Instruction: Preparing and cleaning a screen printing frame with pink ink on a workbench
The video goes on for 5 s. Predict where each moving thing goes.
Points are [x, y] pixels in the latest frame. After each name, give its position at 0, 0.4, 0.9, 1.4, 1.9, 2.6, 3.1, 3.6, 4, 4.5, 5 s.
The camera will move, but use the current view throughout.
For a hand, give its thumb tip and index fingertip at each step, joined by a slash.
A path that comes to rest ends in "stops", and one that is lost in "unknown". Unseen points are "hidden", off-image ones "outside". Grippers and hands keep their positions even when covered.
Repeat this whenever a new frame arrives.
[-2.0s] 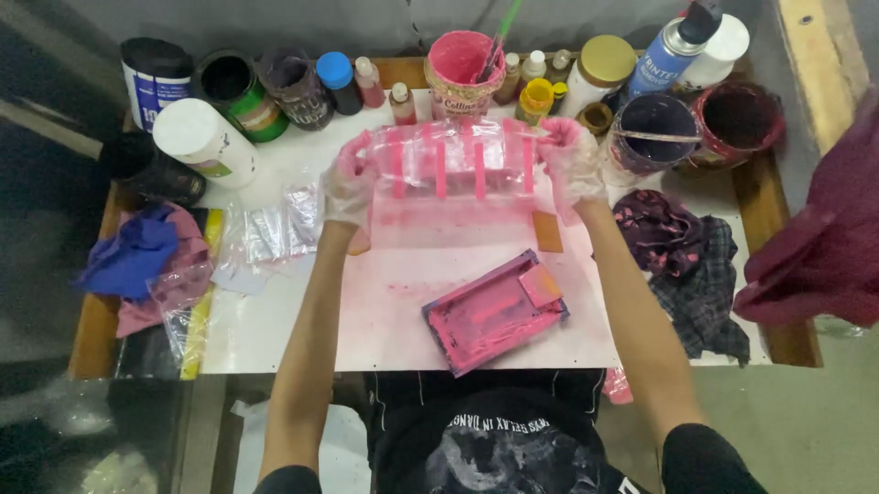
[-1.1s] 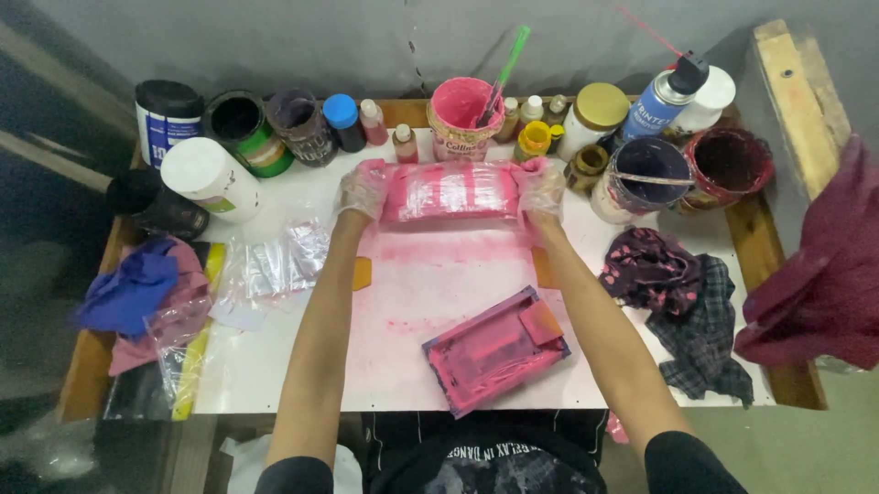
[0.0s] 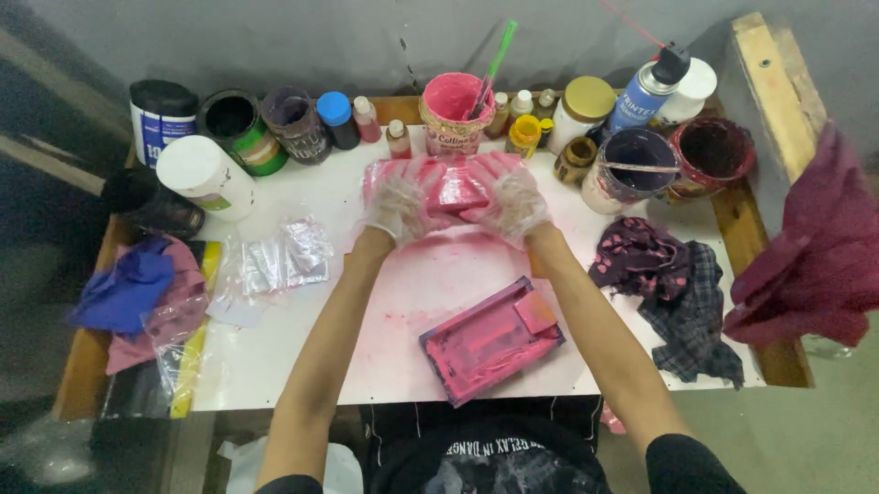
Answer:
clear plastic sheet: [279, 258] [279, 258] [279, 258] [279, 258] [279, 258] [279, 258] [262, 265] [277, 261] [280, 259] [274, 267] [276, 253]
left hand: [453, 226]/[443, 166] [453, 222]/[437, 167] [448, 204]/[412, 162] [473, 223]/[463, 210] [415, 237]/[415, 255] [213, 313]/[238, 310] [233, 319]/[258, 313] [227, 308]/[239, 303] [209, 298]/[219, 288] [216, 297]/[224, 290] [231, 283]/[236, 280]
right hand: [461, 218]/[467, 168] [465, 219]/[465, 174] [484, 196]/[498, 168] [487, 194]/[478, 189] [428, 234]/[423, 229] [281, 275]/[277, 253] [248, 248]/[265, 248] [272, 242]/[269, 253] [281, 256]/[286, 254] [246, 272]/[257, 278] [268, 250]/[263, 232]

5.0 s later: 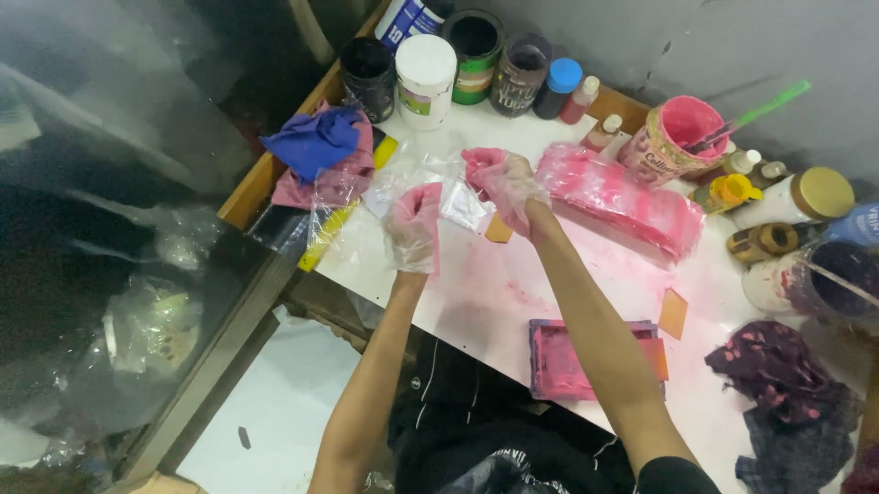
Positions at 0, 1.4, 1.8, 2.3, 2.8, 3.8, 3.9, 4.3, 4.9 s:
clear plastic sheet: [442, 178] [437, 179] [437, 180] [434, 181] [441, 180] [450, 192] [455, 189] [515, 170] [567, 188]
left hand: [437, 187]/[440, 187] [452, 189]/[454, 191] [447, 193]/[453, 192] [437, 194]/[444, 194] [453, 190]/[454, 191] [423, 180]/[431, 187] [409, 174]/[417, 182] [391, 161]/[392, 165] [376, 143]/[373, 136]
right hand: [465, 175]/[466, 157] [451, 174]/[457, 166] [458, 159]/[453, 170] [447, 191]/[444, 176] [456, 180]/[450, 191] [477, 174]/[478, 183] [494, 164]/[494, 176] [751, 104]/[700, 129] outside/[843, 150]

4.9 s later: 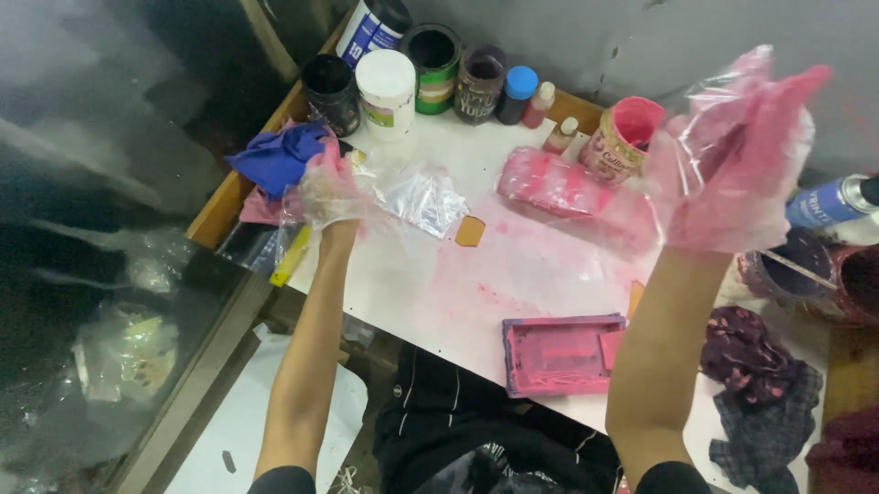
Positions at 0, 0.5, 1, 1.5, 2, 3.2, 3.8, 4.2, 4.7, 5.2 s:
clear plastic sheet: [529, 192] [554, 213] [636, 248] [621, 268] [597, 250] [551, 277] [429, 208] [432, 217] [421, 229] [421, 229]
pink-inked screen printing frame: [569, 355] [569, 355] [575, 363] [562, 374] stops
dark plaid rag: [766, 416] [766, 416] [766, 416] [766, 416] [766, 416] [766, 416] [766, 416] [766, 416] [766, 416] [808, 426]
left hand: [343, 159]/[340, 152] [422, 119]/[424, 106] [563, 323]/[564, 307] [555, 333]/[558, 335] [567, 270]/[563, 172] [504, 233]/[516, 201] [406, 249]/[395, 236] [412, 254]/[389, 233] [689, 301]/[712, 278] [758, 370]/[792, 356]
right hand: [822, 91]/[752, 144] [628, 160]/[631, 190] [681, 198]/[674, 216] [641, 212]/[638, 224] [659, 243]/[663, 249] [629, 282]/[627, 288] [511, 172]/[511, 163] [508, 165]/[513, 157] [818, 315]/[775, 281] [768, 403]/[806, 402]

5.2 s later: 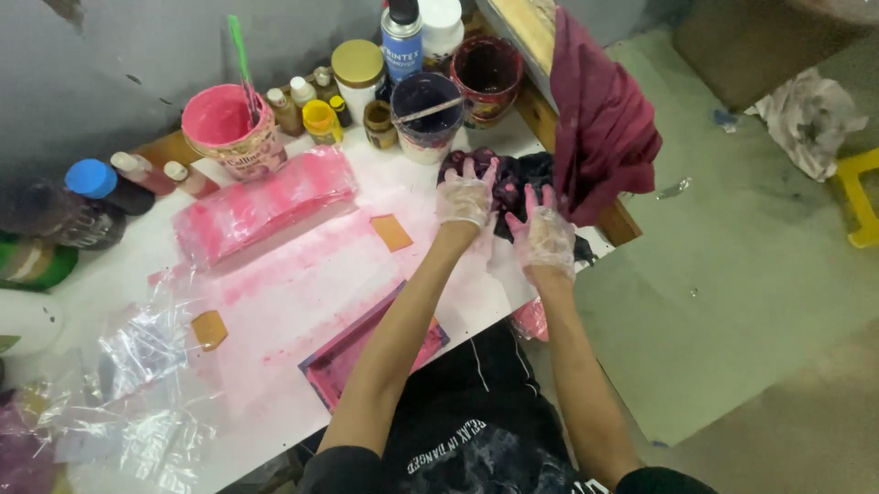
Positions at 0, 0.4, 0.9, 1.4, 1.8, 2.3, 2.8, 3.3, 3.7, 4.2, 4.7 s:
dark plaid rag: [538, 206] [536, 215] [508, 237] [363, 248] [257, 287] [364, 222] [325, 257] [250, 335] [257, 355] [362, 302] [407, 280]
left hand: [489, 197]/[497, 165] [481, 183]/[487, 171] [481, 197]/[471, 168] [371, 242]/[359, 206] [290, 279]/[249, 272] [387, 234]/[367, 208] [349, 263]/[339, 257] [277, 345]/[271, 335] [278, 372]/[257, 336] [365, 321]/[362, 296] [396, 290]/[395, 275]
right hand: [507, 218]/[525, 191] [526, 214]/[540, 211] [527, 220]/[525, 243] [397, 210]/[392, 215] [400, 218]/[392, 218] [422, 205]/[415, 218] [420, 208]/[414, 218] [385, 238]/[386, 245] [392, 292]/[398, 298] [420, 220]/[410, 227] [434, 207]/[419, 214]

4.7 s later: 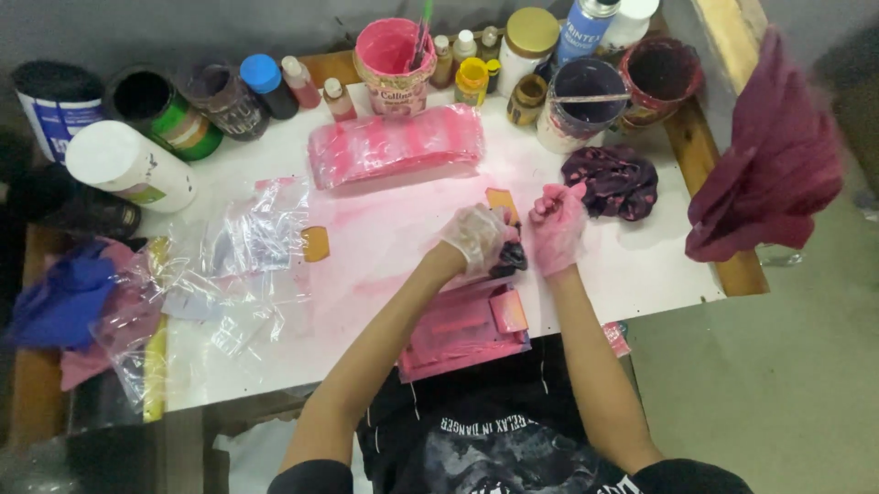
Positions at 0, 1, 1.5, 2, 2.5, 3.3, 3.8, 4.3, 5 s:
dark plaid rag: [507, 254] [530, 245] [509, 196] [336, 200] [429, 181] [453, 209] [370, 268] [431, 264] [475, 262]
left hand: [496, 259]/[499, 245] [518, 238]/[521, 227] [506, 199]/[503, 190] [332, 215]/[331, 217] [433, 187]/[428, 188] [442, 215]/[443, 207] [356, 280]/[364, 259] [425, 279]/[421, 255] [464, 278]/[465, 251]
right hand: [565, 190]/[548, 192] [588, 189]/[571, 205] [598, 182]/[565, 203] [551, 180]/[529, 207] [560, 181]/[531, 211] [553, 176]/[530, 188] [535, 189]/[520, 187] [538, 184]/[522, 186] [549, 182]/[533, 206]

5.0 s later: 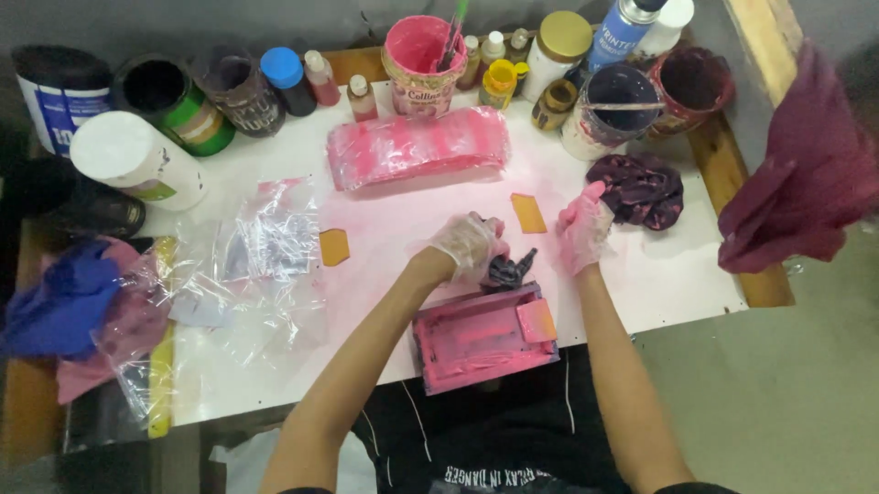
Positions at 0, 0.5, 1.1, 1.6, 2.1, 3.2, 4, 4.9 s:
dark plaid rag: [504, 270] [438, 282] [543, 264] [524, 229] [424, 241] [502, 192] [455, 181] [436, 228]
left hand: [494, 286]/[494, 258] [427, 299]/[428, 273] [548, 289]/[532, 248] [512, 234]/[507, 229] [419, 254]/[408, 229] [494, 187]/[479, 200] [447, 194]/[442, 189] [424, 240]/[416, 231]
right hand: [584, 189]/[567, 213] [582, 196]/[573, 210] [586, 197]/[572, 219] [589, 193]/[569, 212] [577, 197]/[571, 223] [567, 170]/[574, 160] [578, 177]/[582, 179] [573, 143]/[564, 166]

